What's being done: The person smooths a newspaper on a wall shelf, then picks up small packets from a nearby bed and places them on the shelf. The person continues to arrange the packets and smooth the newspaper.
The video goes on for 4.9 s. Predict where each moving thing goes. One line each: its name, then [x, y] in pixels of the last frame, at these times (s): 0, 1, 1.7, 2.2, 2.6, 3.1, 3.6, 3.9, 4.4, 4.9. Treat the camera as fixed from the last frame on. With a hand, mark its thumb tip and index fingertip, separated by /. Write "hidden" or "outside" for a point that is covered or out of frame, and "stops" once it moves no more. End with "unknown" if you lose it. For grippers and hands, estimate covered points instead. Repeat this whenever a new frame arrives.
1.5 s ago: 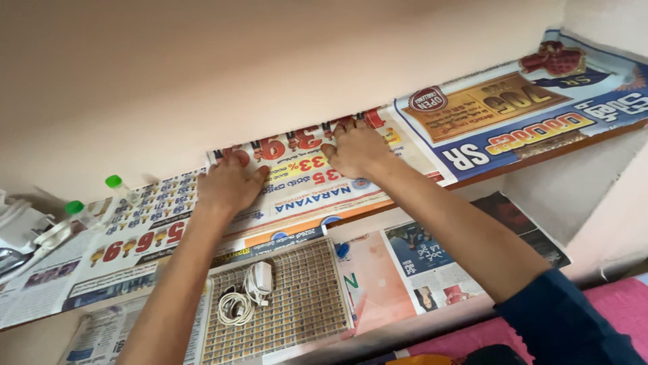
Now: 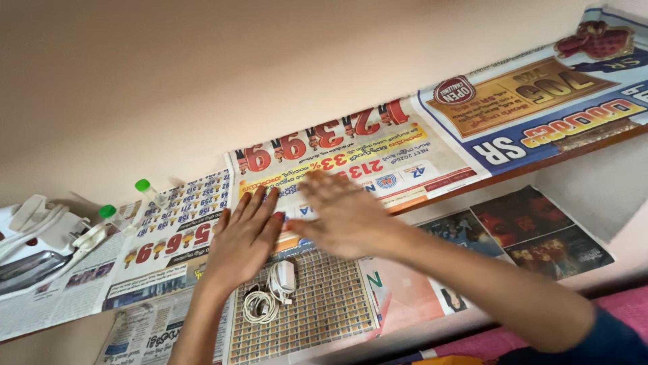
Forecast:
left hand: [277, 218]/[271, 191] [476, 116]/[459, 103] [467, 137]/[447, 113] [482, 146]/[444, 112] [486, 149]/[449, 112] [488, 150]/[452, 113] [488, 152]/[451, 115] [490, 150]/[453, 113] [461, 161]/[459, 120] [378, 180]/[377, 154]
right hand: [290, 224]/[306, 182] [455, 147]/[464, 111] [530, 104]/[550, 71] [537, 81]/[557, 53] [554, 76]/[574, 57] [575, 97]/[588, 98] [566, 122]/[558, 115] [610, 92]/[629, 88] [427, 129]/[430, 102] [423, 141]/[432, 108]

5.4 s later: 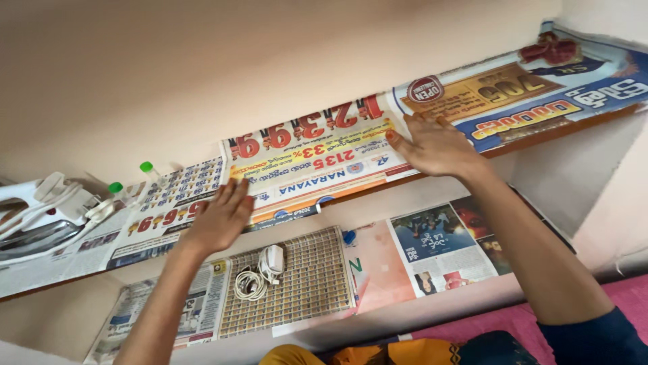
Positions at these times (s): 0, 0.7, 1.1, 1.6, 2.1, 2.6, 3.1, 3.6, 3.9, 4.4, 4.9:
purple and yellow biscuit pack: hidden hidden outside outside outside [523, 68] [490, 70] [492, 64] [506, 58] [500, 65] [500, 65]
left hand: [251, 197]/[244, 177] [470, 221]/[467, 172] [590, 311]/[589, 277] outside/[645, 363] outside [491, 71]/[486, 61] [489, 103]/[479, 84] [492, 106]/[475, 82] [501, 102]/[489, 67] [645, 282]/outside outside
right hand: [390, 138]/[404, 117] [480, 164]/[488, 132] [615, 307]/outside outside [643, 258]/outside [552, 88]/[544, 58] [512, 79]/[508, 69] [509, 76]/[515, 68] [528, 49]/[532, 39] [626, 295]/[643, 278] outside

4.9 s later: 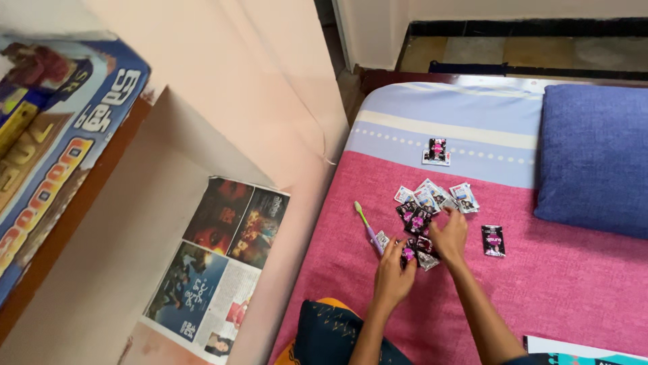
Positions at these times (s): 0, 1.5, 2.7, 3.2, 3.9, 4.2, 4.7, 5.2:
thick bunch of white shampoo sachets: [427, 197] [404, 223] [228, 320] [172, 353] outside outside outside outside
left hand: [412, 258]/[402, 238] [386, 241]/[397, 238] [204, 311]/[221, 286] [195, 338]/[206, 304] [222, 354]/[220, 317] [216, 360]/[208, 318] outside/[128, 339] outside
right hand: [435, 222]/[447, 208] [404, 227]/[398, 234] [245, 314]/[242, 287] [192, 364]/[175, 331] outside outside outside/[120, 342] outside

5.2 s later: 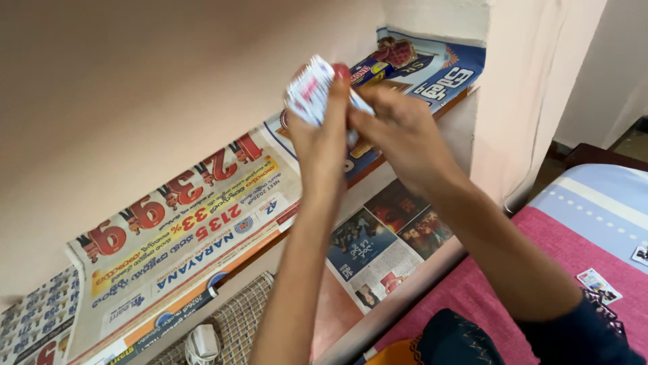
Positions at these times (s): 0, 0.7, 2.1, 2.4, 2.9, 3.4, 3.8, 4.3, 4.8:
thick bunch of white shampoo sachets: [324, 93] [316, 92] [320, 107] [318, 105] [319, 101] [323, 99] [327, 103] stops
white shampoo sachet: [598, 286] [598, 286] [598, 286] [598, 286] [598, 286] [598, 286] [598, 286] [598, 286] [588, 259]
left hand: [339, 82]/[322, 75] [322, 112]/[315, 109] [333, 126]/[317, 116] [325, 123]/[313, 107] [333, 121]/[314, 106] [334, 117]/[312, 97] [418, 127]/[422, 115] [555, 292]/[555, 281] [565, 304]/[560, 292]
right hand: [354, 119]/[345, 105] [321, 92]/[332, 92] [341, 95]/[334, 88] [334, 93]/[328, 88] [339, 94]/[335, 82] [345, 83]/[340, 73] [432, 140]/[432, 124] [560, 299]/[558, 286] [590, 277]/[605, 264]

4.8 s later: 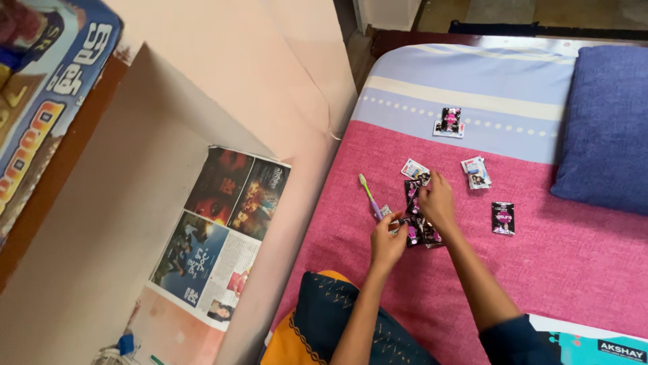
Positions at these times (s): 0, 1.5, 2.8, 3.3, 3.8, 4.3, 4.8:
white shampoo sachet: [416, 170] [399, 210] [368, 212] [338, 223] [243, 280] [199, 315] [190, 324]
short folded strip of white shampoo sachets: [476, 172] [472, 166] [377, 210] [349, 223] [252, 279] [199, 318] [193, 323]
left hand: [405, 225]/[401, 213] [404, 220]/[401, 213] [377, 213]/[380, 207] [338, 226]/[342, 205] [227, 265]/[254, 253] [155, 322]/[204, 282] [150, 325]/[192, 284]
right hand: [422, 186]/[430, 168] [459, 175]/[478, 152] [388, 215]/[384, 199] [362, 234]/[359, 208] [273, 301]/[275, 274] [212, 339]/[207, 311] [219, 328]/[207, 320]

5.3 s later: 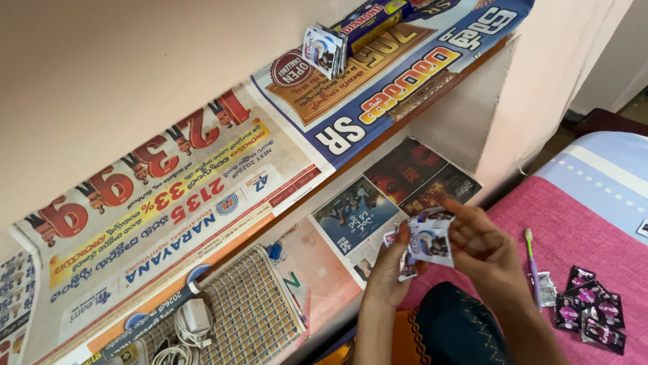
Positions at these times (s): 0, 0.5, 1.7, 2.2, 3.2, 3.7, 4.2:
white shampoo sachet: [399, 253] [403, 269] [377, 239] [368, 238] [385, 237] [385, 236] [348, 207]
short folded strip of white shampoo sachets: [430, 238] [449, 233] [447, 221] [436, 223] [432, 221] [428, 225] [432, 102]
left hand: [401, 228]/[418, 229] [409, 240]/[433, 249] [404, 244]/[402, 230] [397, 229]/[393, 218] [413, 232]/[412, 226] [406, 227]/[407, 222] [320, 183]/[350, 180]
right hand: [445, 252]/[443, 208] [464, 236]/[466, 203] [483, 216]/[483, 206] [468, 222]/[463, 220] [454, 240]/[456, 212] [446, 250]/[444, 228] [451, 138]/[463, 118]

